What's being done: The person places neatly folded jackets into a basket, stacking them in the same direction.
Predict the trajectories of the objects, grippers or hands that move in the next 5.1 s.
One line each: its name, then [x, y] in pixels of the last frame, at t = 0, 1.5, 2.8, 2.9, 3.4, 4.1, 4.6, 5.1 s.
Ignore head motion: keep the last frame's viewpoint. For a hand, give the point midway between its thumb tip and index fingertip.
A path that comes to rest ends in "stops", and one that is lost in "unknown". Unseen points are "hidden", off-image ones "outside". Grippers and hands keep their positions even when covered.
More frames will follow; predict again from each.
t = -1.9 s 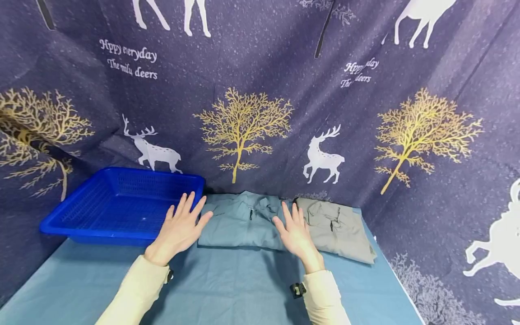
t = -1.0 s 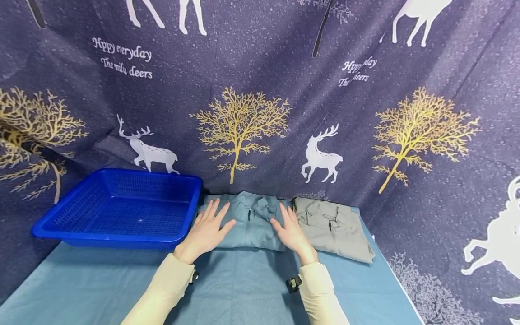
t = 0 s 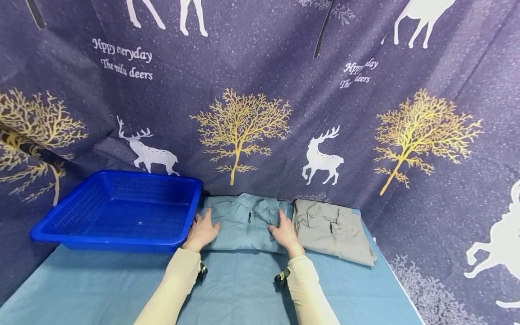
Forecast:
folded blue-green jacket: [243, 224] [246, 229] [243, 221] [240, 220] [236, 217] [219, 215] [199, 211] [174, 204]
left hand: [212, 216] [219, 220] [215, 204] [213, 203] [206, 201] [189, 196] [168, 193] [143, 184]
right hand: [274, 218] [274, 220] [273, 208] [272, 208] [267, 206] [251, 201] [235, 197] [212, 187]

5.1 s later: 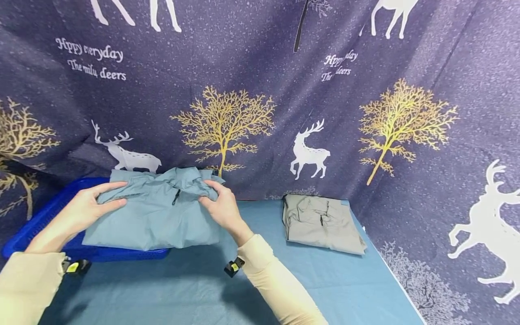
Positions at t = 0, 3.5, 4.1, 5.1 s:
folded blue-green jacket: [159, 209] [117, 222] stops
left hand: [125, 191] [84, 209] [118, 200] [185, 204]
right hand: [198, 189] [161, 199] [199, 198] [264, 207]

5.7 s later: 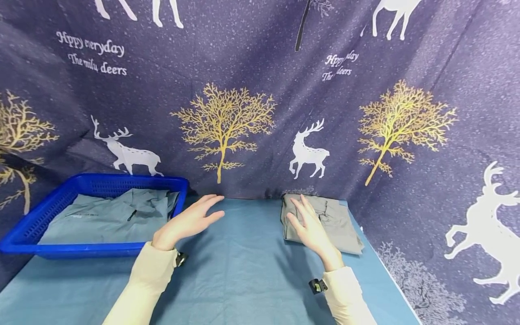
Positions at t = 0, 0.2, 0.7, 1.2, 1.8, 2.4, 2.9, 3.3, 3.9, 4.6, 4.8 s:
left hand: [222, 205] [230, 206] [242, 208] [249, 207] [267, 208] [284, 210] [290, 214] [293, 215] [298, 220] stops
right hand: [289, 207] [297, 206] [312, 207] [323, 209] [331, 209] [339, 216] [339, 218] [336, 219] [337, 225] stops

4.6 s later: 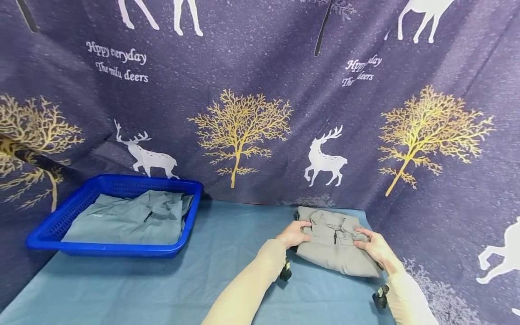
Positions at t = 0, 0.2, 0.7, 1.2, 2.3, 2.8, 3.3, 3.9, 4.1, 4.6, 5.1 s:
folded gray jacket: [335, 241] [334, 241] [331, 242] [326, 239] [313, 239] [298, 237] [286, 235] [271, 231] [265, 229] [253, 226] [242, 225]
left hand: [312, 233] [311, 232] [307, 230] [302, 227] [288, 227] [275, 225] [264, 221] [249, 215] [244, 214] [231, 210] [220, 210]
right hand: [354, 237] [353, 237] [352, 234] [350, 231] [337, 230] [322, 227] [313, 223] [297, 219] [292, 217] [280, 214] [269, 211]

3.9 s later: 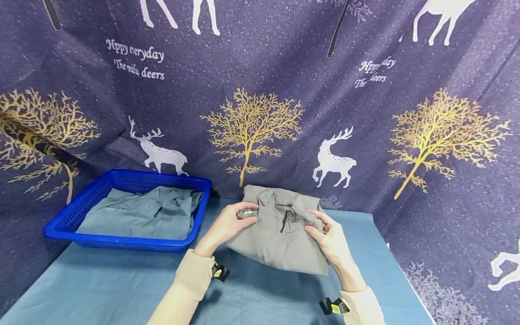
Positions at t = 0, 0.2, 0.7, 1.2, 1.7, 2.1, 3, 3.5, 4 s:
folded gray jacket: [280, 229] [275, 227] [263, 224] [252, 223] [239, 222] [224, 221] [193, 219] [176, 213] hidden
left hand: [258, 213] [253, 212] [241, 208] [230, 207] [216, 209] [202, 209] [168, 206] [153, 199] unknown
right hand: [306, 218] [301, 216] [289, 213] [278, 210] [262, 209] [249, 208] [217, 203] [203, 197] unknown

